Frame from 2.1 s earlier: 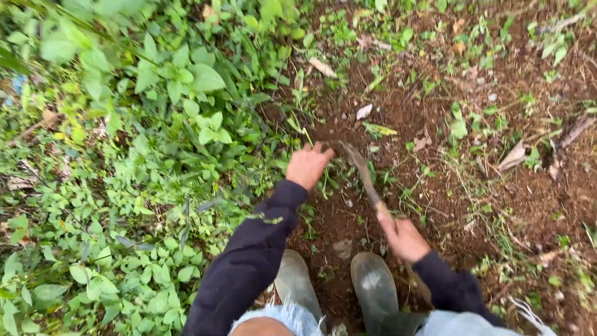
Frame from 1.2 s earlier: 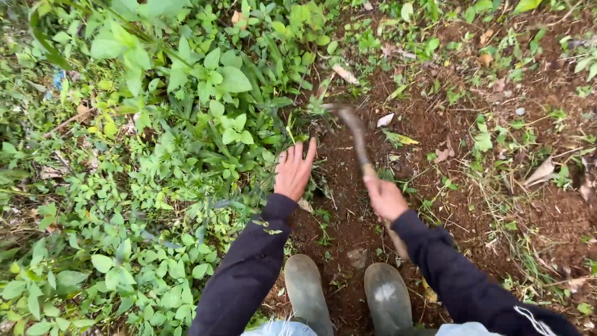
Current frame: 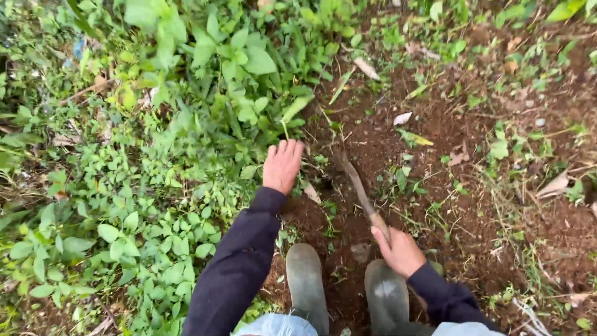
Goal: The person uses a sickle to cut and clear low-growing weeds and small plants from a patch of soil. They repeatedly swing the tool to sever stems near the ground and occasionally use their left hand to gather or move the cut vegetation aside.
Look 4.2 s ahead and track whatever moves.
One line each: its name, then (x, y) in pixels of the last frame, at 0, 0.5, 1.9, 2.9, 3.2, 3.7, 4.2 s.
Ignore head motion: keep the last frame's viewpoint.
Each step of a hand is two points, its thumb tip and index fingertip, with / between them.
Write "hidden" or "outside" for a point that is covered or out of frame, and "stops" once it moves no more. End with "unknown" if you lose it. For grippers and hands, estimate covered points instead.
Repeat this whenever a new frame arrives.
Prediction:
sickle with wooden handle: (371, 211) (379, 170) (345, 201) (340, 198) (348, 197) (354, 198) (358, 233)
left hand: (292, 158)/(297, 146) (276, 174)/(290, 161) (282, 182)/(293, 171) (292, 214)/(295, 193) (294, 225)/(299, 201) (296, 209)/(307, 184) (302, 203)/(307, 179)
right hand: (375, 231)/(382, 247) (381, 183)/(375, 206) (347, 214)/(357, 233) (346, 210)/(354, 230) (355, 209)/(360, 230) (359, 212)/(371, 236) (363, 246)/(379, 267)

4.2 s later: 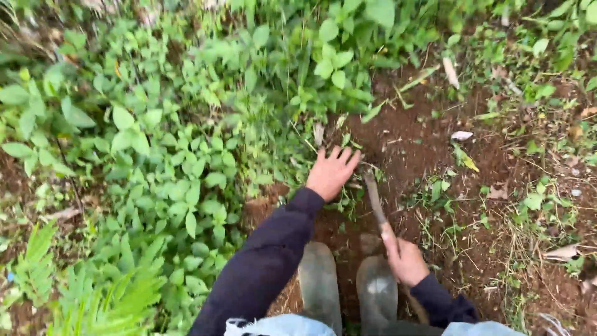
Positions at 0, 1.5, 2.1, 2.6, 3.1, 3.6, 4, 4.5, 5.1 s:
sickle with wooden handle: (382, 221) (371, 226) (398, 205) (387, 212) (356, 206) (350, 201) (336, 188) (320, 202) (354, 204)
left hand: (339, 171)/(357, 150) (299, 204)/(316, 176) (314, 201)/(323, 161) (302, 194)/(315, 182) (285, 211)/(299, 193) (289, 212)/(298, 196) (297, 219)/(291, 193) (295, 216)/(284, 185) (299, 218)/(292, 182)
right hand: (385, 235)/(390, 260) (375, 244)/(380, 259) (398, 223)/(398, 239) (389, 226)/(391, 247) (355, 225)/(367, 239) (353, 219)/(363, 237) (339, 205)/(349, 220) (325, 210)/(340, 222) (358, 218)/(371, 236)

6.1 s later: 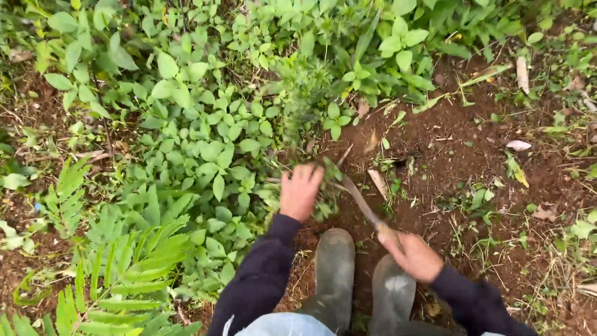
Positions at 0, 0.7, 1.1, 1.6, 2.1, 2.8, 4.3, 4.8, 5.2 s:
sickle with wooden handle: (375, 221) (368, 172) (367, 202) (388, 228) (405, 206) (395, 218) (386, 235) (442, 184) (465, 148)
left hand: (309, 189)/(318, 169) (317, 201)/(314, 167) (326, 203)/(321, 167) (338, 194)/(327, 149) (319, 196)/(330, 173) (341, 218)/(358, 194) (325, 204)/(343, 183) (383, 131)/(408, 117) (407, 117)/(436, 102)
right hand: (383, 239)/(379, 228) (371, 184)/(374, 205) (374, 224)/(380, 239) (392, 242)/(388, 236) (411, 223)/(410, 245) (399, 230)/(414, 253) (392, 247)/(404, 270) (452, 207)/(451, 228) (467, 165)/(450, 184)

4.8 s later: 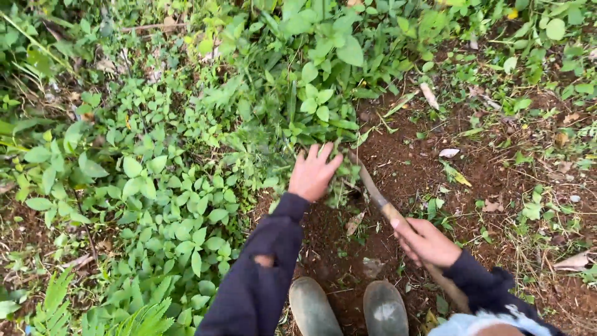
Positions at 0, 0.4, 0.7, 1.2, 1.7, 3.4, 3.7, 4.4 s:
sickle with wooden handle: (383, 204) (396, 167) (394, 180) (378, 195) (438, 164) (373, 131) (368, 135) (376, 166)
tall broad-leaved weed stalk: (303, 14) (303, 14) (303, 14) (303, 14) (303, 14) (351, 150) (292, 12) (217, 150)
left hand: (323, 171)/(338, 155) (344, 152)/(362, 135) (346, 144)/(368, 123) (337, 155)/(358, 134) (339, 127)/(355, 108) (322, 108)/(343, 102) (339, 120)/(340, 90) (302, 136)/(314, 108)
right hand: (396, 223)/(403, 242) (401, 181)/(394, 201) (397, 197)/(398, 217) (386, 205)/(392, 233) (440, 183)/(432, 209) (374, 137)/(376, 162) (376, 145)/(376, 169) (382, 176)/(388, 198)

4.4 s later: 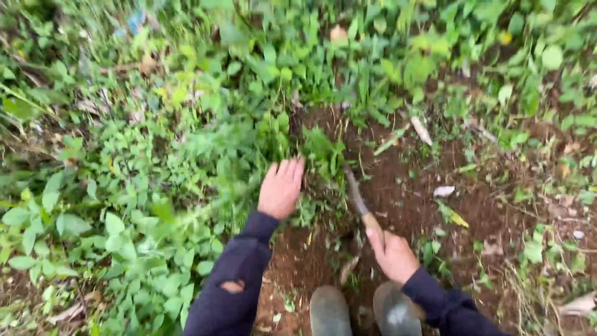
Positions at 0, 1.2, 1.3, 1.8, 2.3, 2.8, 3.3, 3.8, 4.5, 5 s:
sickle with wooden handle: (365, 213) (363, 172) (364, 184) (377, 188) (356, 214) (355, 225) (337, 214) (331, 217) (345, 207) (345, 229)
tall broad-leaved weed stalk: (196, 205) (180, 192) (175, 187) (178, 185) (174, 186) (155, 209) (148, 235) (152, 264) (169, 282) (164, 267)
bunch of cut green weeds: (315, 168) (312, 175) (307, 167) (307, 169) (305, 178) (283, 199) (282, 200) (282, 209) (289, 230) (286, 222)
left hand: (286, 183)/(297, 153) (293, 171)/(298, 153) (291, 170)/(296, 155) (286, 173)/(293, 160) (285, 182)/(294, 170) (268, 209)/(274, 203) (274, 211)/(279, 198) (276, 222)/(280, 208) (298, 257)/(285, 229) (279, 231)/(283, 221)
right hand: (370, 226)/(378, 246) (371, 185)/(372, 209) (370, 199)/(374, 225) (383, 193)/(383, 225) (363, 226)/(363, 240) (367, 240)/(371, 256) (341, 219)/(351, 246) (338, 222)/(349, 246) (354, 219)/(363, 243) (350, 242)/(363, 264)

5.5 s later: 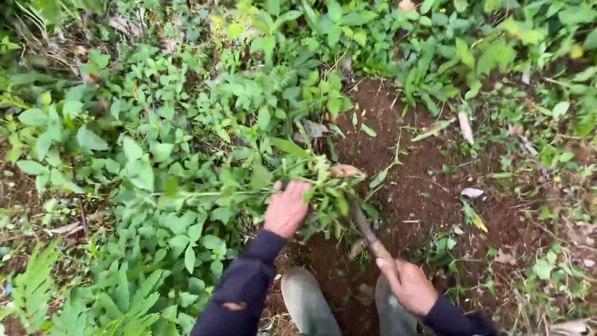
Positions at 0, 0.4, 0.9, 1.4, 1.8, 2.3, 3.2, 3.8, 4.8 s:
sickle with wooden handle: (372, 240) (372, 212) (366, 157) (403, 187) (404, 142) (377, 186) (435, 218) (383, 206) (380, 193)
tall broad-leaved weed stalk: (196, 195) (197, 194) (200, 192) (195, 183) (197, 172) (205, 172) (189, 188) (219, 127) (248, 69)
bunch of cut green weeds: (315, 194) (311, 170) (319, 174) (326, 181) (331, 183) (323, 189) (299, 209) (317, 198) (334, 161)
left hand: (302, 200)/(309, 188) (290, 183)/(294, 156) (296, 180)/(307, 148) (304, 185)/(313, 169) (310, 188)/(320, 180) (289, 181)/(303, 170) (279, 206)/(288, 191) (295, 183)/(314, 182) (328, 144)/(359, 132)
right hand: (381, 263)/(394, 282) (386, 229)/(383, 241) (363, 175)/(375, 190) (407, 210)/(409, 229) (398, 162)/(397, 185) (380, 207)/(383, 228) (432, 240)/(430, 240) (384, 226)/(391, 247) (379, 217)/(383, 231)

